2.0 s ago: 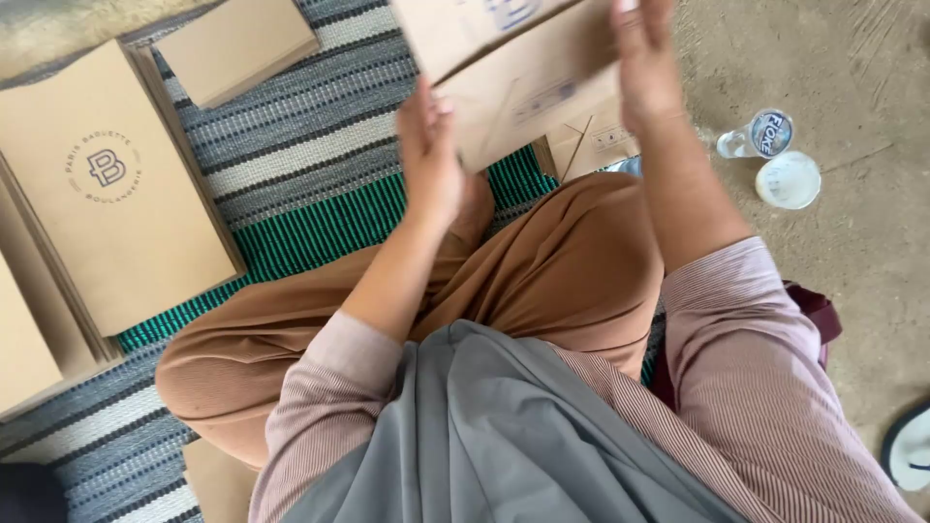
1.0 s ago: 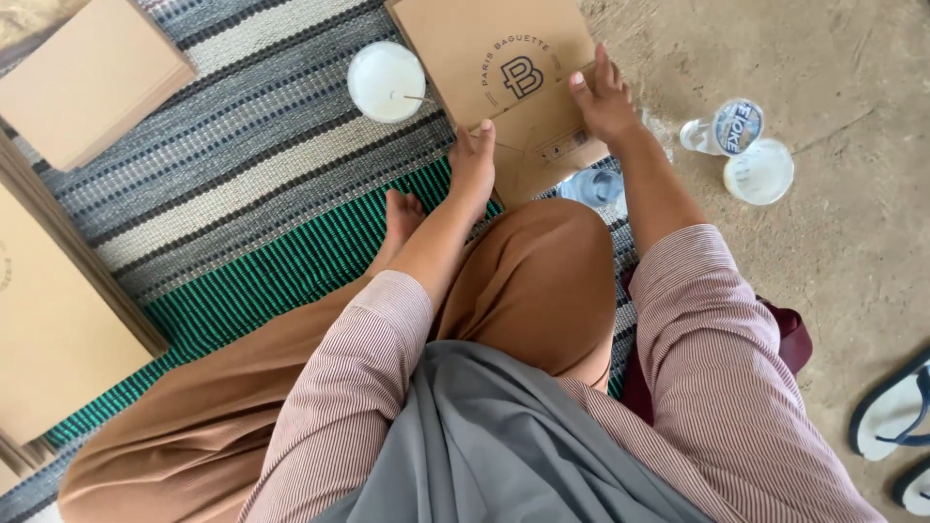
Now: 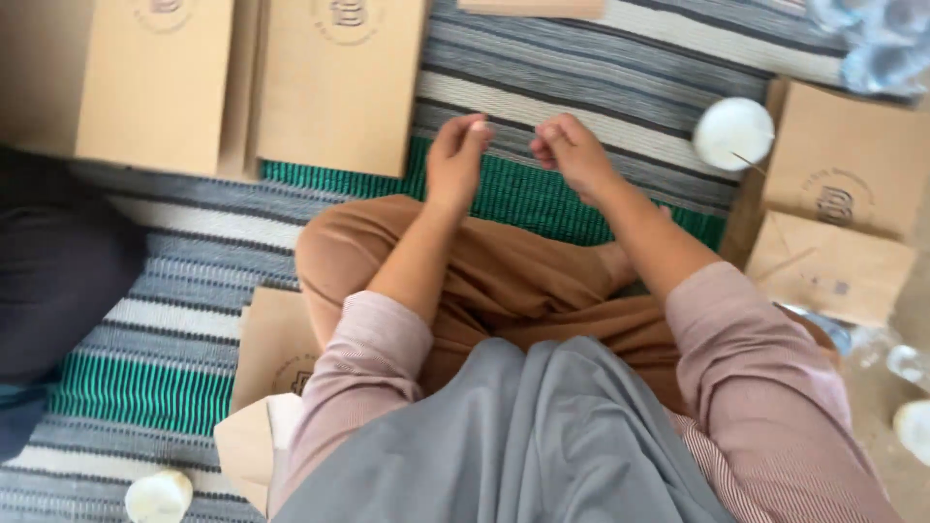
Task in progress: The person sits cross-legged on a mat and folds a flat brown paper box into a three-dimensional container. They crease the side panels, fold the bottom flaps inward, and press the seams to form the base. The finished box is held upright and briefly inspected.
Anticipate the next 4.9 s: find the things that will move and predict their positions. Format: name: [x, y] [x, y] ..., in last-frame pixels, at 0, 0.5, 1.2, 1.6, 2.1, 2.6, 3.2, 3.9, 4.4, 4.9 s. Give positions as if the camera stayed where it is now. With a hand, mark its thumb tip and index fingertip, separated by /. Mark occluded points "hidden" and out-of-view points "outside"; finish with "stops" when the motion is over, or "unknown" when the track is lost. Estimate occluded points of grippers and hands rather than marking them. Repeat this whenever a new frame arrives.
brown paper bag with unfolded base: [339, 73] [346, 77] [368, 101] [403, 82] [454, 73] [525, 138] [588, 179] [597, 127] [618, 158] [556, 114]
left hand: [482, 125]/[480, 116] [486, 86]/[480, 76] [411, 106]/[414, 92] [382, 133]/[369, 144] [440, 131]/[404, 114] [577, 164]/[564, 65] [585, 225]/[581, 100] [558, 194]/[560, 141] [533, 180]/[531, 143] [522, 143]/[510, 118]
right hand: [548, 125]/[539, 132] [411, 124]/[413, 111] [443, 109]/[442, 89] [479, 51]/[476, 46] [545, 97]/[552, 68] [605, 172]/[618, 101] [663, 157]/[740, 57] [674, 129]/[651, 128] [797, 53]/[728, 9] [690, 89]/[715, 82]

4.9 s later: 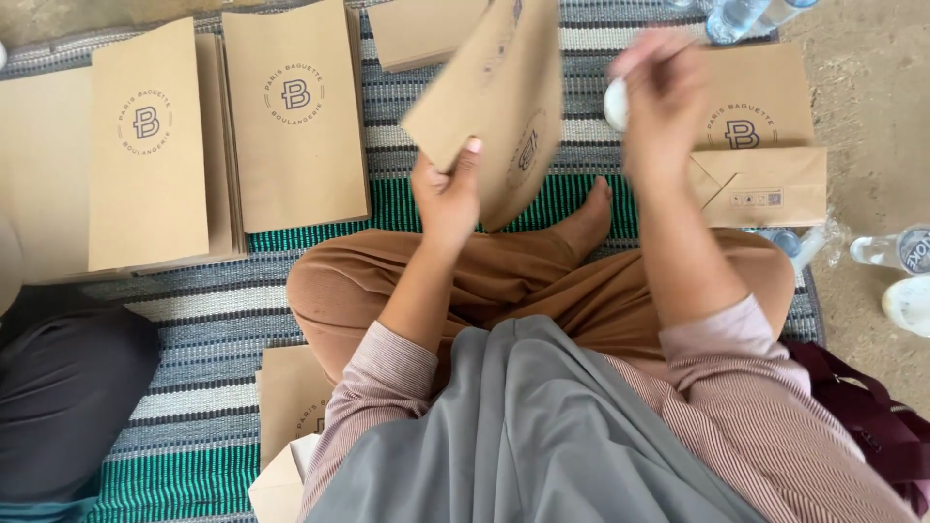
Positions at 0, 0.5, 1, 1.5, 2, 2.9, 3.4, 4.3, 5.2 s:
brown paper bag with unfolded base: [497, 109] [534, 107] [541, 120] [531, 121] [527, 127] [531, 136] [535, 131] [527, 134] [519, 134]
left hand: [476, 143]/[464, 123] [542, 196]/[529, 124] [475, 146]/[488, 123] [473, 162]/[464, 122] [486, 169]/[474, 132] [558, 193]/[554, 191] [564, 210]/[523, 211] [556, 204]/[515, 201] [547, 197]/[532, 187]
right hand: [614, 71]/[632, 60] [520, 195]/[539, 123] [570, 145]/[609, 69] [555, 167]/[609, 101] [524, 120]/[547, 84] [503, 166]/[508, 176] [488, 186]/[485, 213] [453, 149]/[464, 201] [461, 100]/[491, 166]

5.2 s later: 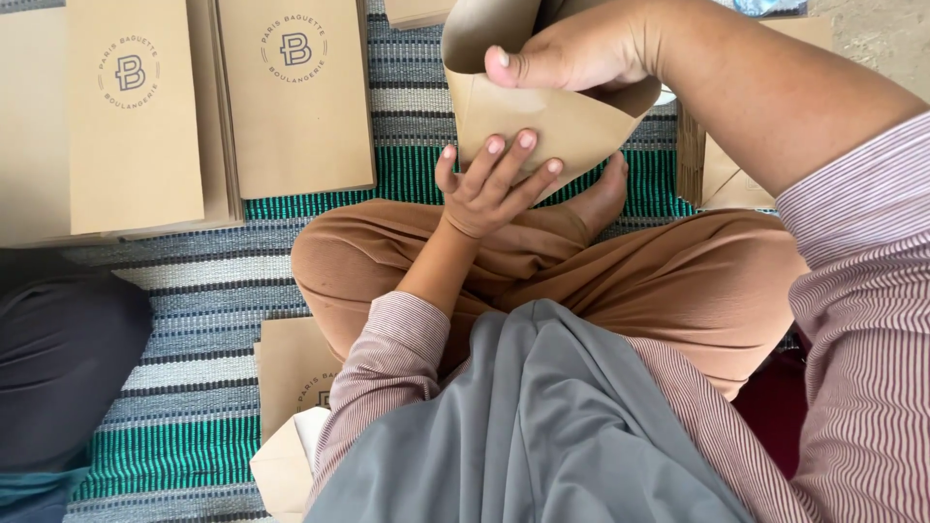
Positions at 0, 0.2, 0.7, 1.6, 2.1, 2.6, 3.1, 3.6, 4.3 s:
brown paper bag with unfolded base: [545, 102] [541, 94] [547, 91] [587, 86] [583, 75] [588, 93] [603, 119] [583, 106] [554, 94]
left hand: [566, 173]/[556, 161] [556, 177]/[549, 151] [564, 179]/[551, 139] [549, 165]/[511, 149] [523, 171]/[500, 170] [562, 180]/[566, 174] [564, 181]/[588, 160] [604, 197]/[611, 186] [607, 199]/[618, 189]
right hand: [491, 59]/[513, 136] [486, 35]/[542, 90] [638, 171]/[562, 96] [537, 176]/[576, 161] [501, 189]/[569, 193] [539, 148]/[536, 167] [567, 71]/[540, 67] [496, 51]/[492, 22] [491, 54]/[473, 26]

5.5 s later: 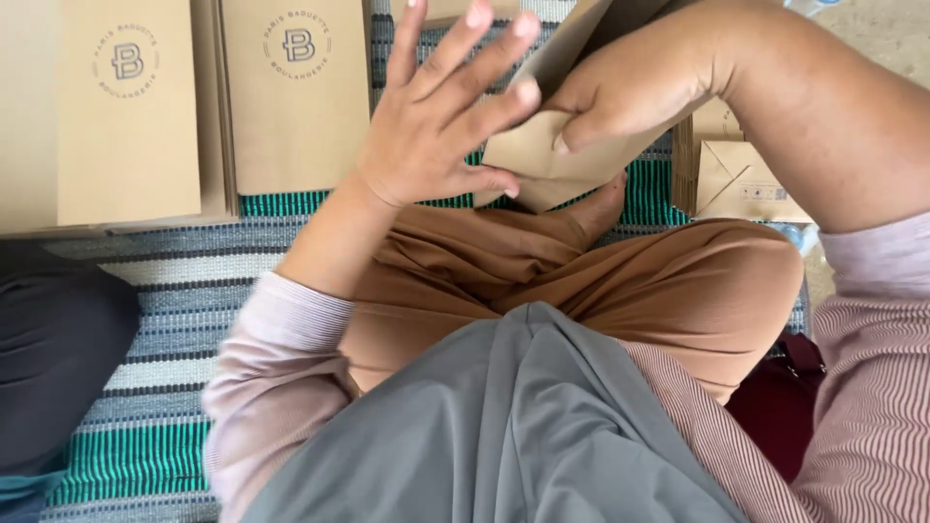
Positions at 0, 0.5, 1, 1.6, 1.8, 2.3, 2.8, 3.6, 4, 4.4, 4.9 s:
brown paper bag with unfolded base: [574, 123] [563, 105] [547, 100] [549, 95] [560, 88] [557, 89] [554, 88] [554, 83] [542, 79] [542, 84] [564, 75]
left hand: [516, 202]/[538, 95] [507, 130]/[500, 87] [487, 96]/[501, 35] [563, 187]/[574, 75] [567, 155]/[570, 82] [546, 154]/[546, 108] [550, 153]/[546, 115] [560, 139]/[550, 141] [540, 135]/[559, 127] [511, 125]/[532, 118] [573, 154]/[554, 93]
right hand: [558, 149]/[577, 148] [598, 137]/[617, 118] [565, 152]/[577, 92] [566, 152]/[598, 104] [581, 153]/[606, 105] [585, 155]/[582, 110] [581, 147]/[586, 117] [576, 155]/[574, 139] [590, 70]/[672, 64] [622, 53]/[647, 72] [596, 101]/[613, 101]

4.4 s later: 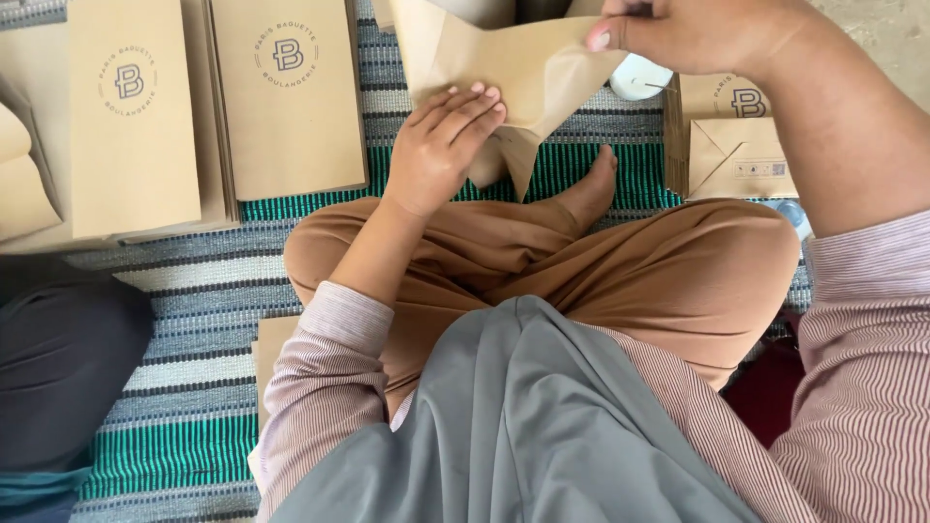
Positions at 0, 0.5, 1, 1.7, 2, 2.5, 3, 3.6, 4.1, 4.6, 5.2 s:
brown paper bag with unfolded base: [511, 73] [530, 62] [519, 55] [483, 53] [502, 50] [491, 49] [525, 67] [465, 58] [468, 48] stops
left hand: [483, 116]/[502, 106] [544, 139]/[522, 81] [540, 141]/[502, 70] [535, 134]/[502, 81] [529, 129]/[499, 80] [526, 132]/[501, 87] [525, 137]/[487, 94] [486, 113]/[480, 88] [496, 112]/[478, 78] [480, 104]/[475, 78] [501, 114]/[473, 80]
right hand: [589, 36]/[617, 53] [563, 86]/[584, 84] [539, 114]/[513, 129] [529, 90]/[517, 53] [515, 104]/[509, 98] [539, 140]/[511, 46] [532, 88]/[503, 80] [494, 98]/[502, 97] [514, 73]/[514, 23] [506, 84]/[503, 73] [556, 72]/[548, 50]

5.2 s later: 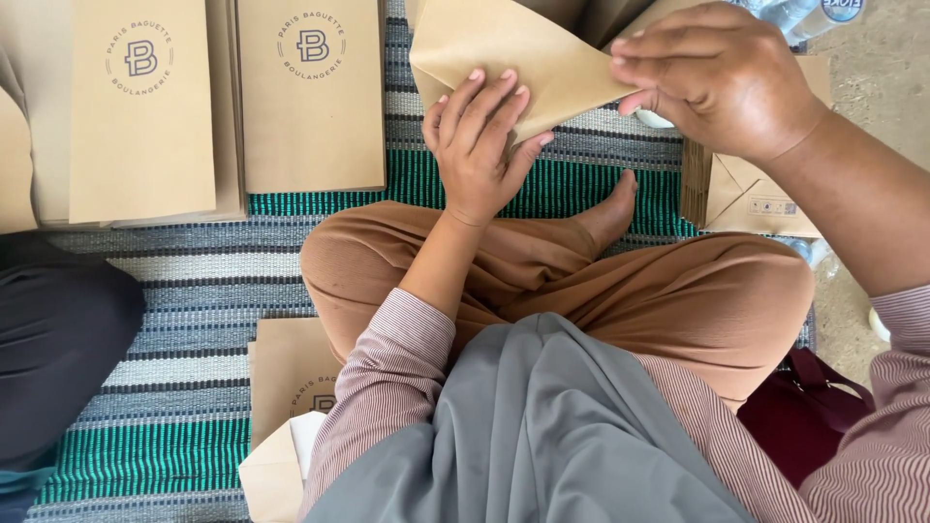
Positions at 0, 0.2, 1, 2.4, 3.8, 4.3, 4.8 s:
brown paper bag with unfolded base: [530, 61] [534, 61] [560, 71] [545, 67] [608, 110] stops
left hand: [550, 132]/[526, 94] [558, 132]/[536, 94] [562, 154]/[542, 154] [545, 136]/[546, 115] [646, 171]/[644, 160] [536, 137]/[497, 91] [527, 136]/[504, 93]
right hand: [614, 95]/[614, 73] [633, 79]/[629, 72] [567, 123]/[569, 121] [584, 110]/[594, 85] [514, 43]/[588, 24] [526, 65]/[513, 35] [536, 65]/[534, 50]

